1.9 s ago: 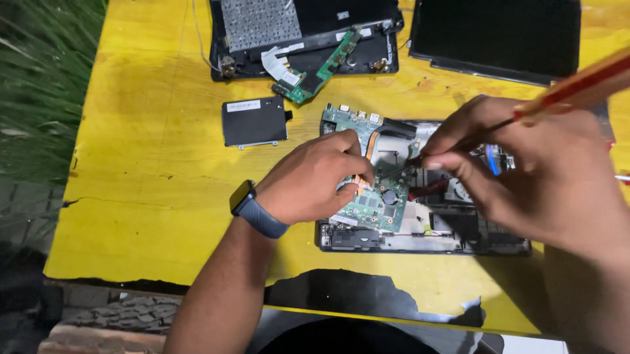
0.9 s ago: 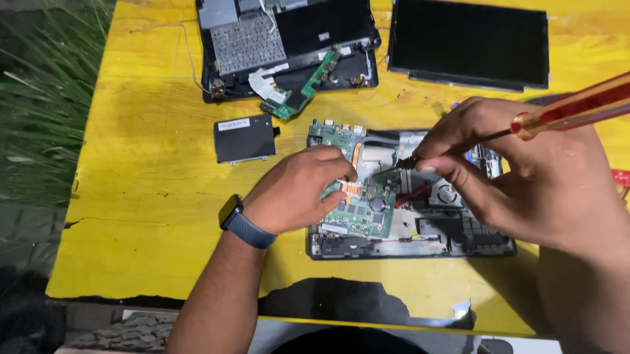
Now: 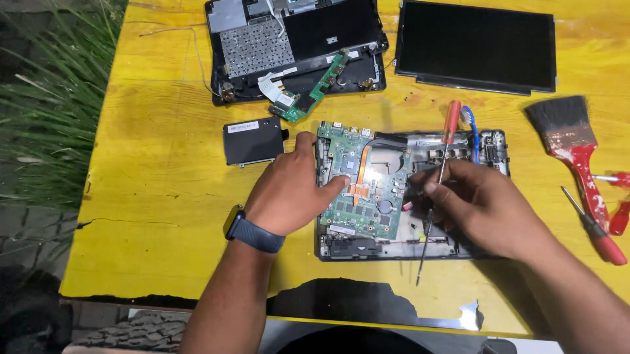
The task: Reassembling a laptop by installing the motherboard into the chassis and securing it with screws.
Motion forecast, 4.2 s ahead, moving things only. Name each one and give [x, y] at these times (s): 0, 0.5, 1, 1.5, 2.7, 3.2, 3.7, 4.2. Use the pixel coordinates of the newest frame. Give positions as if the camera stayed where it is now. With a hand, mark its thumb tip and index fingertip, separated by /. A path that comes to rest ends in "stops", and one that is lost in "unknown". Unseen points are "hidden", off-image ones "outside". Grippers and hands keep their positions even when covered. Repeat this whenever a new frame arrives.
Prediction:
green motherboard with copper heat pipe: [362, 183] [364, 181] [363, 184] [385, 192] [388, 188] [392, 175] [394, 173] [381, 166]
long screwdriver with translucent red handle: [438, 185] [435, 180] [426, 181] [457, 182] [461, 181] [472, 169] [476, 168] [582, 149]
left hand: [347, 178]/[312, 135] [344, 195]/[312, 131] [341, 185]/[326, 132] [363, 194]/[367, 181] [365, 192]/[368, 180] [379, 178]/[356, 185] [385, 177]/[360, 169] [383, 171]/[347, 139]
right hand: [429, 189]/[418, 190] [424, 188]/[419, 194] [419, 190]/[415, 187] [446, 196]/[445, 192] [446, 194]/[447, 191] [446, 188]/[450, 184] [455, 188]/[454, 184] [585, 143]/[571, 141]

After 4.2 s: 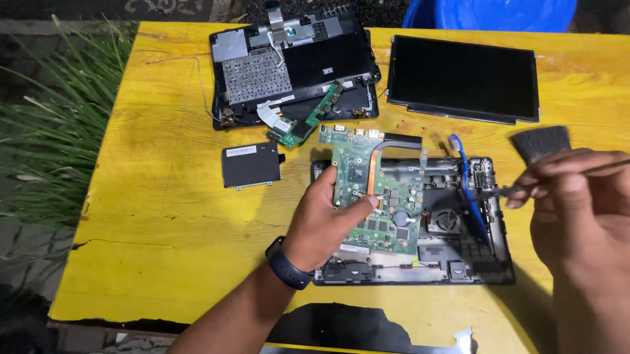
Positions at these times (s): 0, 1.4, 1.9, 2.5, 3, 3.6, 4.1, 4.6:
green motherboard with copper heat pipe: [374, 191] [357, 178] [359, 179] [359, 179] [351, 172] stops
long screwdriver with translucent red handle: [561, 180] [495, 195] [492, 184] [489, 216] [506, 194] [495, 197] [491, 204] [484, 223]
left hand: [376, 196]/[342, 163] [361, 186]/[326, 200] [364, 188]/[330, 199] [363, 188]/[329, 201] [353, 179]/[320, 193] [354, 180]/[324, 192] [353, 181]/[332, 187] [353, 182]/[331, 181]
right hand: [563, 175]/[551, 172] [423, 203]/[465, 199] [425, 197]/[428, 194] [421, 215]/[425, 202] [450, 198]/[449, 197] [438, 202]/[439, 199] [420, 216]/[437, 201] [414, 199]/[440, 215]

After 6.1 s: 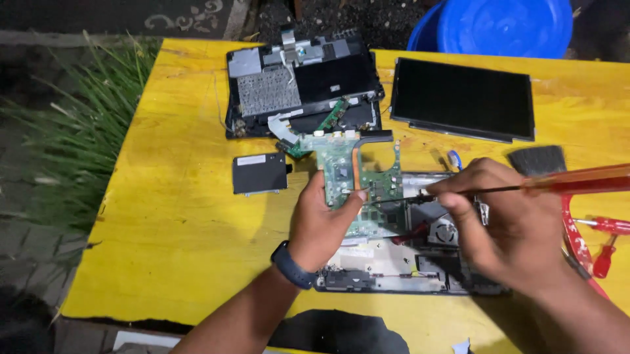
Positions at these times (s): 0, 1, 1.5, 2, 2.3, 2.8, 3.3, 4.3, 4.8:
green motherboard with copper heat pipe: [358, 183] [362, 185] [365, 185] [370, 188] [368, 187] [366, 186] [358, 183] [345, 173] [343, 170]
long screwdriver with translucent red handle: [497, 190] [563, 185] [558, 191] [530, 206] [514, 221] [500, 228] [479, 251] [484, 236] [492, 235]
left hand: [362, 192]/[317, 169] [364, 199]/[318, 168] [366, 200]/[320, 168] [369, 203]/[322, 172] [370, 202]/[317, 171] [370, 202]/[319, 168] [366, 200]/[318, 172] [355, 192]/[307, 169] [351, 190]/[301, 168]
right hand: [445, 193]/[442, 199] [575, 190]/[540, 172] [550, 189]/[524, 177] [500, 209]/[494, 191] [473, 225]/[460, 210] [459, 230]/[449, 221] [418, 242]/[425, 237] [410, 222]/[432, 224] [420, 215]/[438, 222]

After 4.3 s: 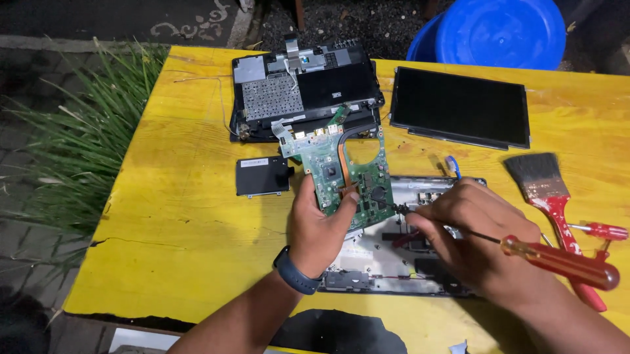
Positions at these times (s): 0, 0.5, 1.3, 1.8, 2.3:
green motherboard with copper heat pipe: [345, 175] [344, 173] [357, 194] [360, 197] [345, 203]
long screwdriver with translucent red handle: [477, 234] [485, 234] [552, 202] [557, 204] [511, 194]
left hand: [354, 194]/[308, 172] [351, 191]/[303, 170] [352, 194]/[322, 164] [342, 190]/[330, 189] [328, 186]/[316, 183]
right hand: [407, 221]/[428, 223] [417, 214]/[434, 221] [519, 187]/[539, 200] [519, 188]/[540, 203] [511, 184]/[520, 221]

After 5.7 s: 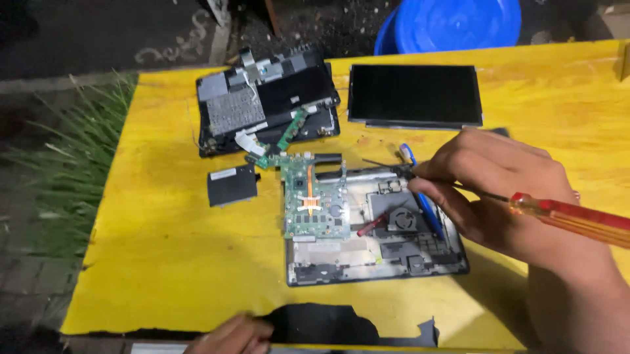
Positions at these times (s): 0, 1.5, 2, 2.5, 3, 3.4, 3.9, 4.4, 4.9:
green motherboard with copper heat pipe: [314, 198] [304, 196] [305, 193] [307, 194] [302, 192] [298, 192] [306, 189] [315, 196] [307, 195]
long screwdriver with translucent red handle: [484, 195] [476, 175] [491, 180] [493, 174] [482, 141] [486, 170] [504, 171] [501, 167] [498, 170]
left hand: [267, 341]/[270, 335] [286, 186]/[272, 166] [286, 183]/[273, 161] [291, 187]/[276, 159] [292, 193]/[280, 162] [293, 193]/[277, 164] [304, 170]/[308, 146] [322, 161]/[327, 152] [313, 158]/[319, 150]
right hand: [411, 182]/[433, 186] [427, 186]/[431, 183] [432, 186]/[440, 183] [441, 180]/[446, 174] [439, 149]/[441, 154] [448, 171]/[440, 182] [467, 170]/[460, 179] [462, 172]/[457, 182] [459, 174]/[455, 183]

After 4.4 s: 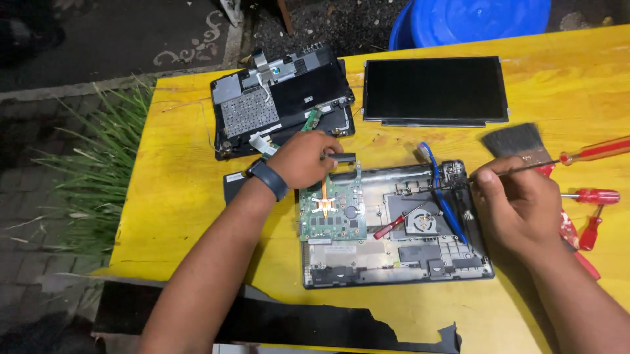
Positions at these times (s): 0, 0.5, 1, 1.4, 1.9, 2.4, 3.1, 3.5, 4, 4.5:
green motherboard with copper heat pipe: [330, 199] [322, 197] [326, 202] [330, 202] [333, 205] [333, 207] [336, 205] [338, 185] [341, 177] [348, 175]
long screwdriver with translucent red handle: [527, 167] [523, 171] [527, 191] [484, 203] [419, 183] [405, 192] [405, 186] [429, 183] [422, 189] [435, 184]
left hand: [336, 161]/[341, 153] [328, 159]/[333, 150] [322, 159]/[335, 153] [314, 167]/[340, 156] [329, 190]/[352, 169] [326, 188]/[344, 177] [333, 195]/[340, 176] [312, 164]/[315, 142] [311, 158]/[312, 139] [316, 157]/[319, 140]
right hand: [484, 172]/[479, 183] [481, 175]/[477, 184] [486, 178]/[471, 179] [455, 191]/[441, 182] [378, 186]/[379, 163] [371, 185]/[370, 181] [376, 183]/[370, 164] [410, 174]/[388, 165] [397, 183]/[394, 177] [410, 177]/[404, 167]

